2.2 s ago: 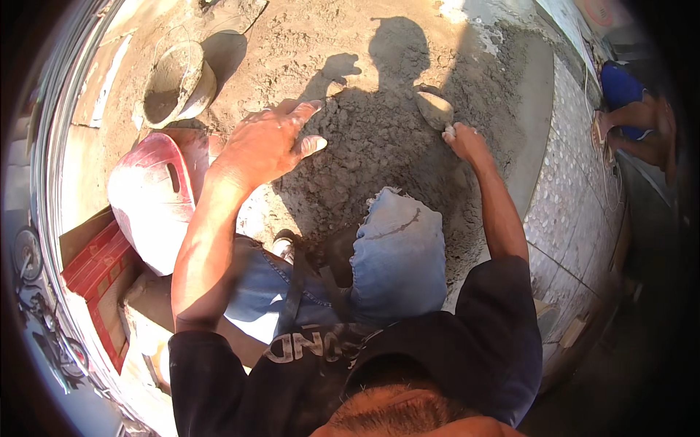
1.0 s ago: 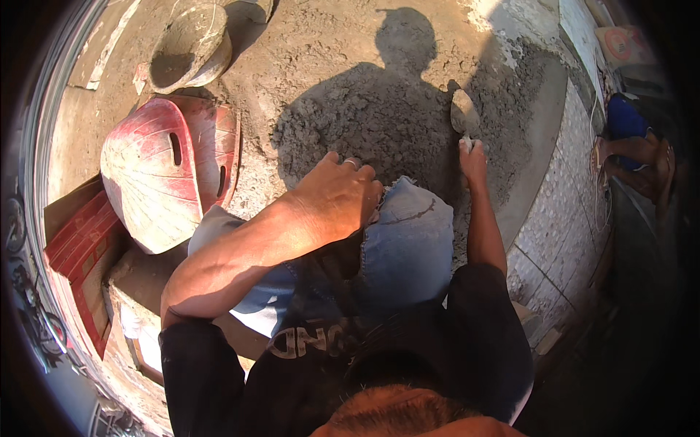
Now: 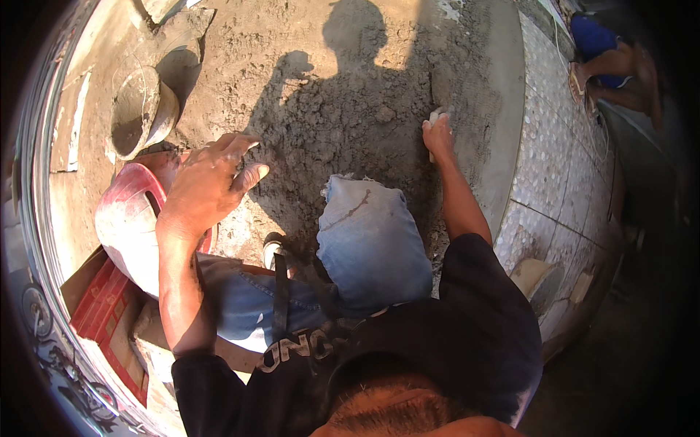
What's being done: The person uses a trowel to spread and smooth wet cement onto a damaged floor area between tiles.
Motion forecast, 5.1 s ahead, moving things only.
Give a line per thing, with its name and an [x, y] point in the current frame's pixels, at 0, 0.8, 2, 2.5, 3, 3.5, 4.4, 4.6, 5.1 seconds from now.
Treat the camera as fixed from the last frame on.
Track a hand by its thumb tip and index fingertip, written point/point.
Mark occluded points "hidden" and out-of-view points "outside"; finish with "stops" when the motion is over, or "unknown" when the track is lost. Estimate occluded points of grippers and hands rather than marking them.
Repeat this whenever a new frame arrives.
metal trowel with a pale handle: [434, 96] [391, 122] [413, 117] [397, 158] [389, 128] [436, 177] [429, 165] [403, 165] [375, 74]
left hand: [269, 169]/[252, 140] [279, 164]/[263, 139] [296, 162]/[288, 133] [295, 171]/[291, 139] [294, 173]/[291, 141] [286, 181]/[286, 145] [291, 178]/[285, 147] [297, 184]/[293, 151] [291, 180]/[287, 146]
right hand: [421, 124]/[434, 119] [380, 147]/[392, 136] [416, 134]/[421, 131] [386, 176]/[396, 170] [389, 157]/[402, 152] [425, 199]/[424, 204] [413, 186]/[418, 185] [392, 190]/[393, 194] [371, 107]/[382, 97]

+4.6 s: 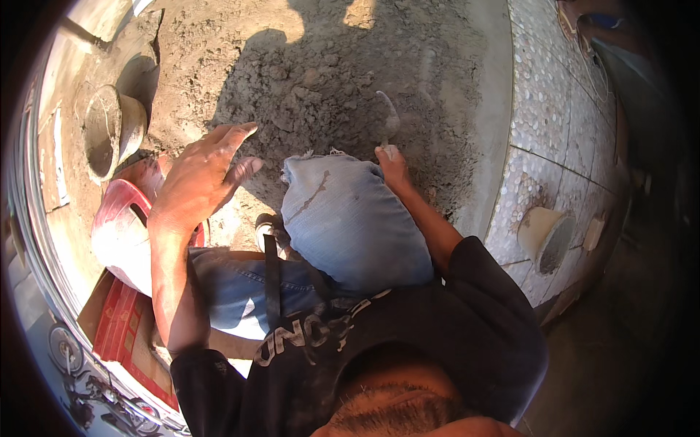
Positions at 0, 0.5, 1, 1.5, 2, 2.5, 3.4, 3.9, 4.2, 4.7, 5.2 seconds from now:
metal trowel with a pale handle: [390, 121] [342, 31] [393, 13] outside outside [366, 7] outside outside [350, 13] [390, 33] [387, 24]
left hand: [260, 165]/[254, 130] [255, 161]/[247, 126] [244, 169]/[234, 136] [231, 175]/[218, 150] [234, 174]/[217, 150] [206, 235]/[188, 219] [202, 246]/[185, 229] [203, 250]/[184, 233] [210, 234]/[192, 212] [208, 241]/[191, 217] [215, 239]/[197, 212]
right hand: [381, 149]/[385, 153] [344, 66]/[355, 53] [385, 33]/[388, 38] outside outside [360, 32]/[366, 22] outside [361, 5]/outside [356, 35]/[360, 20] [392, 51]/[398, 46] [392, 48]/[397, 40]

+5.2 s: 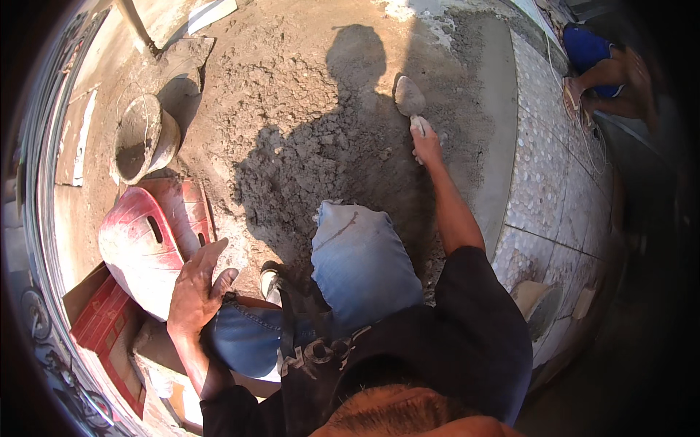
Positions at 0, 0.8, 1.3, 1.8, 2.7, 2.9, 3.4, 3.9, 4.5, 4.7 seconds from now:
metal trowel with a pale handle: [411, 104] [376, 85] [394, 153] [368, 189] [414, 122] [396, 129] [400, 121] [411, 131] [401, 161] [438, 132]
right hand: [412, 128]/[418, 120] [374, 106]/[382, 96] [406, 192]/[411, 172] [365, 219]/[373, 206] [421, 156]/[429, 143] [417, 152]/[420, 138] [416, 129]/[419, 132] [432, 154]/[436, 140] [419, 178]/[426, 177] [449, 152]/[457, 151]

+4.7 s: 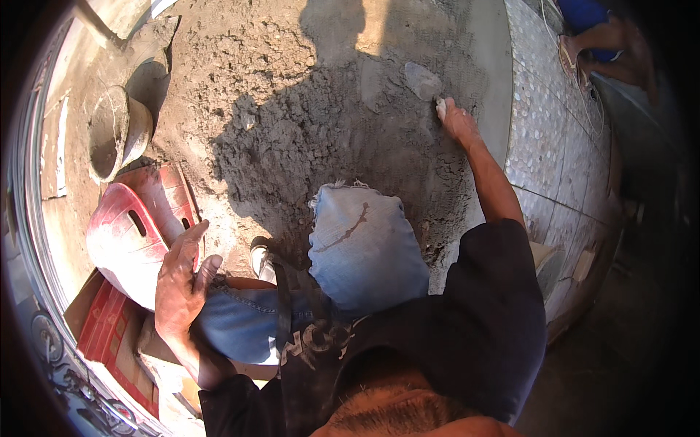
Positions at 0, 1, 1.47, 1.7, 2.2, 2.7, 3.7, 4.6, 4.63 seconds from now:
metal trowel with a pale handle: [427, 87] [423, 141] [408, 137] [420, 149] [375, 136] [388, 84] [375, 63] [305, 102] [307, 84]
left hand: [217, 257]/[203, 227] [215, 264]/[201, 230] [218, 269]/[201, 234] [219, 264]/[204, 232] [214, 267]/[199, 235] [218, 262]/[199, 229] [220, 279]/[202, 244] [220, 269]/[205, 234] [219, 270]/[204, 235]
right hand: [439, 108]/[448, 107] [426, 159]/[431, 166] [419, 150]/[424, 151] [417, 171]/[417, 176] [401, 157]/[409, 149] [400, 94]/[408, 99] [375, 80]/[388, 82] [317, 140]/[331, 129] [328, 122]/[341, 111]

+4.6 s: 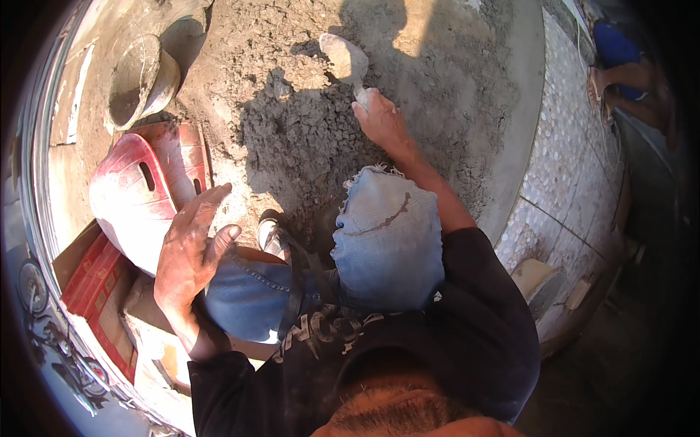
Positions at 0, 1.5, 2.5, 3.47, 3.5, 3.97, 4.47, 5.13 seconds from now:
metal trowel with a pale handle: [350, 66] [402, 184] [406, 160] [370, 222] [363, 228] [375, 93] [330, 208] [267, 218]
left hand: [237, 229]/[227, 189] [403, 332]/[394, 314] [471, 280]/[461, 271] [469, 272]/[457, 262] [469, 272]/[458, 262] [470, 266]/[459, 255] unknown
right hand: [364, 106]/[378, 99] [427, 194]/[427, 168] [432, 138]/[423, 126] [403, 205]/[399, 194] [395, 207]/[391, 197] [380, 102]/[386, 87] [353, 203]/[354, 186] [294, 224]/[299, 212]

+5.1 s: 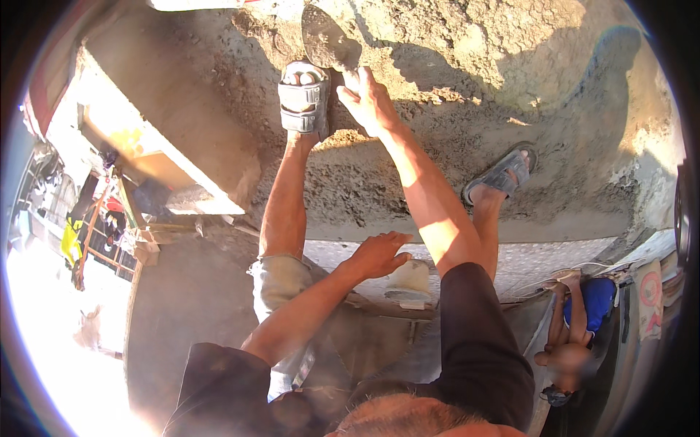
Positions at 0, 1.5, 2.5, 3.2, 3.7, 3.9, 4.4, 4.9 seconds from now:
metal trowel with a pale handle: [334, 49] [478, 25] [364, 69] [518, 32] [487, 63] [562, 76] [369, 120] [568, 114]
right hand: [352, 84]/[365, 75] [462, 46]/[455, 44] [390, 105]/[402, 91] [499, 67]/[497, 65] [491, 90]/[502, 85] [560, 88]/[558, 94] [399, 145]/[409, 137] [560, 125]/[559, 127]

